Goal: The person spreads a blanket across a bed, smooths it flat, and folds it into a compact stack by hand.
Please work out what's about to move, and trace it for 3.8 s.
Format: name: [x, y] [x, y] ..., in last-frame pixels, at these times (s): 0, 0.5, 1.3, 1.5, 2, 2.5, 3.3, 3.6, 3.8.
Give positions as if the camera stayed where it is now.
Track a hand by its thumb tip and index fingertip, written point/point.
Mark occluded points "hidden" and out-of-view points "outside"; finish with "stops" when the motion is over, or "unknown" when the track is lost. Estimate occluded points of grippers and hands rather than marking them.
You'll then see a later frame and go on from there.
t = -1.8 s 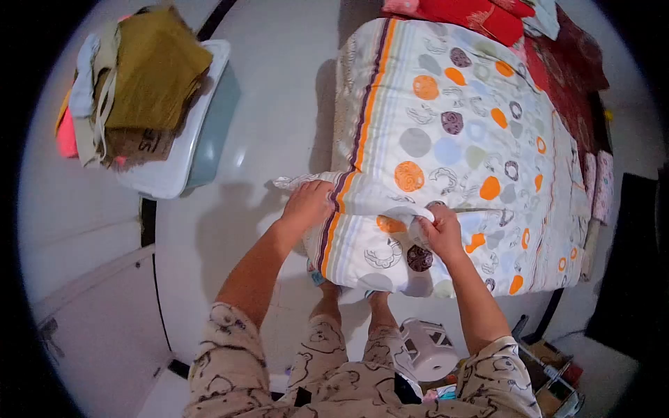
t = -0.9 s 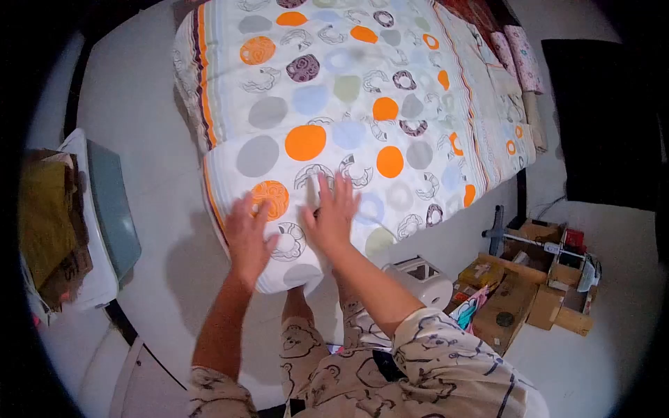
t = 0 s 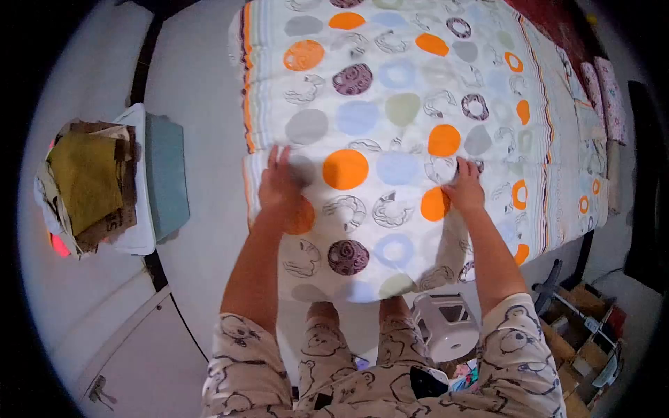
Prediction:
white blanket with colorful circles and stripes: [429, 120] [462, 133] [475, 137] [462, 134] [459, 136] [460, 135] [484, 128] [496, 127] [505, 132]
left hand: [297, 183]/[287, 150] [293, 193]/[280, 180] [393, 188]/[400, 154] [391, 174]/[388, 146] [299, 142]/[273, 127] [312, 131]/[298, 104] [443, 213]/[441, 197] [441, 204]/[438, 197] [439, 216]/[435, 198]
right hand: [449, 184]/[461, 159] [450, 186]/[461, 174] [438, 161]/[451, 129] [437, 154]/[451, 124] [436, 148]/[449, 125] [439, 130]/[458, 109] [447, 156]/[446, 145] [491, 157]/[490, 146] [518, 161]/[519, 153]

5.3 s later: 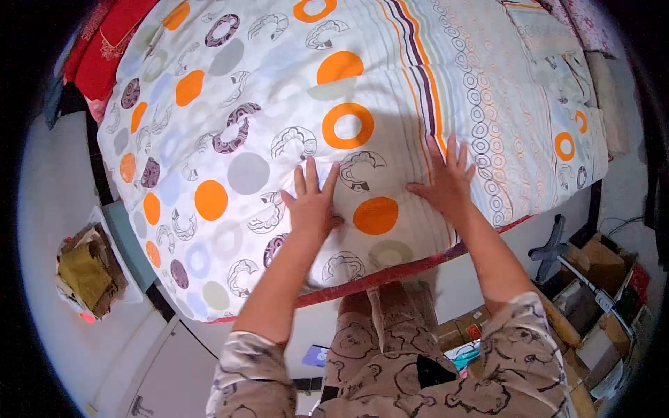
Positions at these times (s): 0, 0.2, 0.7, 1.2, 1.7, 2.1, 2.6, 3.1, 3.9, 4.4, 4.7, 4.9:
white blanket with colorful circles and stripes: [361, 110] [359, 99] [386, 95] [414, 87] [414, 85] [420, 96] [442, 89] [454, 77] [507, 72] [544, 69] [577, 78] [556, 75]
left hand: [339, 223]/[339, 169] [336, 208]/[335, 153] [352, 203]/[348, 155] [442, 183]/[432, 158] [436, 182]/[429, 158] [440, 183]/[434, 157] [441, 181]/[431, 153] [505, 163]/[502, 144] [496, 163]/[487, 144] [562, 107]/[559, 84] [572, 89]/[570, 80] [559, 82]/[554, 71]
right hand: [415, 187]/[434, 136] [430, 181]/[443, 128] [459, 196]/[493, 148] [482, 171]/[496, 140] [527, 94]/[528, 80] [510, 74]/[514, 62] [524, 163]/[537, 129] [527, 164]/[531, 126] [597, 153]/[602, 144] [594, 161]/[597, 153] [614, 155]/[618, 149] [595, 118]/[600, 115]

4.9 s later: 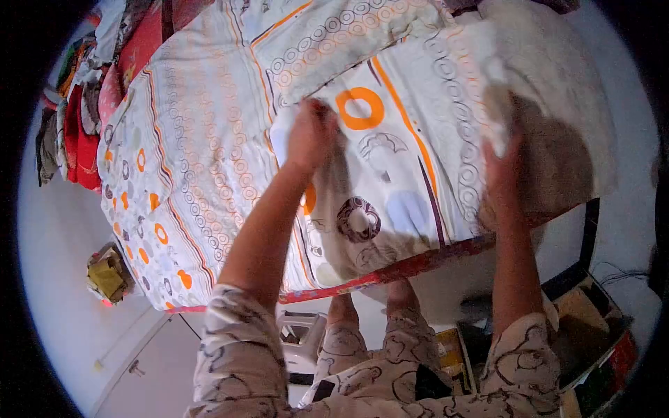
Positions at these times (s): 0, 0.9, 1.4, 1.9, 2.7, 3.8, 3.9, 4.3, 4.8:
white blanket with colorful circles and stripes: [225, 162] [212, 183] [212, 188] [216, 188] [209, 183] [190, 168] [197, 177] [211, 186] [213, 196]
left hand: [334, 117]/[323, 102] [329, 208]/[306, 177] [376, 181]/[362, 141] [368, 183]/[358, 144] [283, 194]/[266, 176] [283, 189]/[266, 169] [284, 188]/[266, 169] [283, 172]/[271, 156] [237, 196]/[248, 190]
right hand: [487, 143]/[517, 129] [494, 217]/[505, 190] [495, 221]/[507, 192] [399, 139]/[404, 108] [399, 105]/[409, 80] [393, 107]/[381, 91] [477, 149]/[467, 128] [474, 166]/[473, 152] [464, 202]/[488, 190]

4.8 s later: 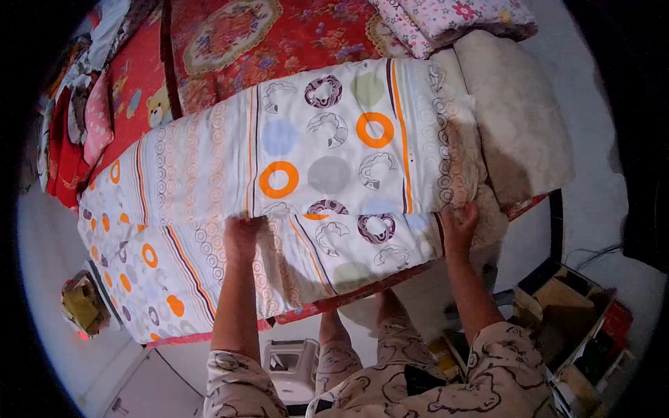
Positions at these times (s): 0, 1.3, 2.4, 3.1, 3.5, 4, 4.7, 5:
white blanket with colorful circles and stripes: [219, 209] [235, 229] [224, 245] [213, 257] [205, 266] [178, 278] [195, 267] [213, 256]
left hand: [237, 213]/[247, 207] [289, 272]/[298, 285] [316, 291]/[328, 294] outside [155, 412]/[161, 414] [132, 294]/[136, 291] [188, 327]/[181, 326] [239, 314]/[221, 295]
right hand: [446, 203]/[465, 191] [414, 225]/[440, 200] [412, 242]/[407, 227] [339, 260]/[329, 239] [244, 295]/[229, 276] [247, 300]/[235, 286] [262, 310]/[251, 301] [281, 309]/[267, 295]

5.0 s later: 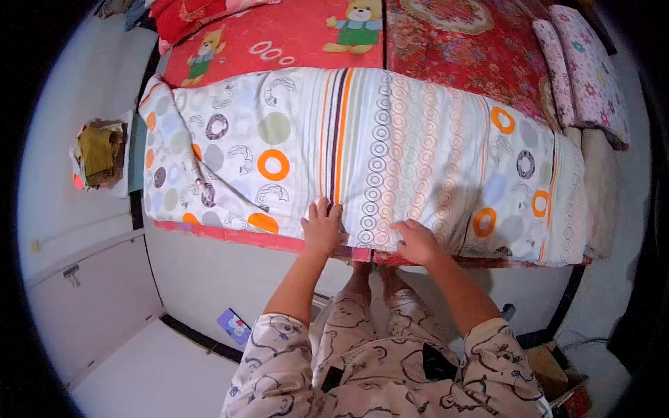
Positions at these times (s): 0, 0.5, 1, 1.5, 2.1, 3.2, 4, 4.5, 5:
white blanket with colorful circles and stripes: [361, 162] [356, 162] [353, 160] [333, 158] [283, 141] [278, 149] [269, 150] [259, 145] [206, 153]
left hand: [343, 234]/[336, 205] [345, 225]/[334, 202] [334, 218]/[337, 202] [330, 223]/[331, 203] [205, 171]/[207, 160] [216, 216]/[214, 194] [243, 228]/[242, 209] [171, 195]/[168, 189] [177, 204]/[174, 200]
right hand: [404, 245]/[398, 226] [462, 232]/[465, 212] [413, 214]/[414, 188] [319, 199]/[315, 190] [312, 196]/[318, 189] [312, 202]/[315, 186] [229, 207]/[226, 194] [241, 201]/[245, 187] [215, 194]/[219, 185]

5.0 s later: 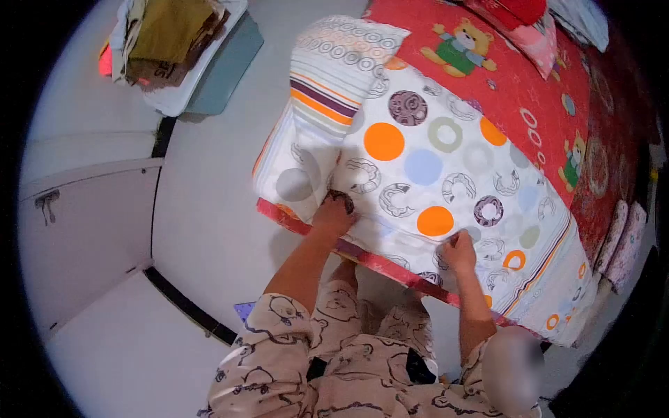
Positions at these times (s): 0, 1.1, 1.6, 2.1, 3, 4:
white blanket with colorful circles and stripes: [476, 204] [450, 183] [399, 158] [362, 141] [378, 145] [364, 138]
left hand: [357, 214]/[338, 198] [350, 213]/[345, 198] [346, 221]/[347, 198] [276, 202]/[288, 202] [247, 156]/[256, 156] [258, 150]/[254, 149]
right hand: [445, 243]/[454, 236] [350, 199]/[355, 193] [291, 142]/[301, 123] [258, 180]/[262, 164] [311, 198]/[329, 176] [315, 160]/[355, 139]

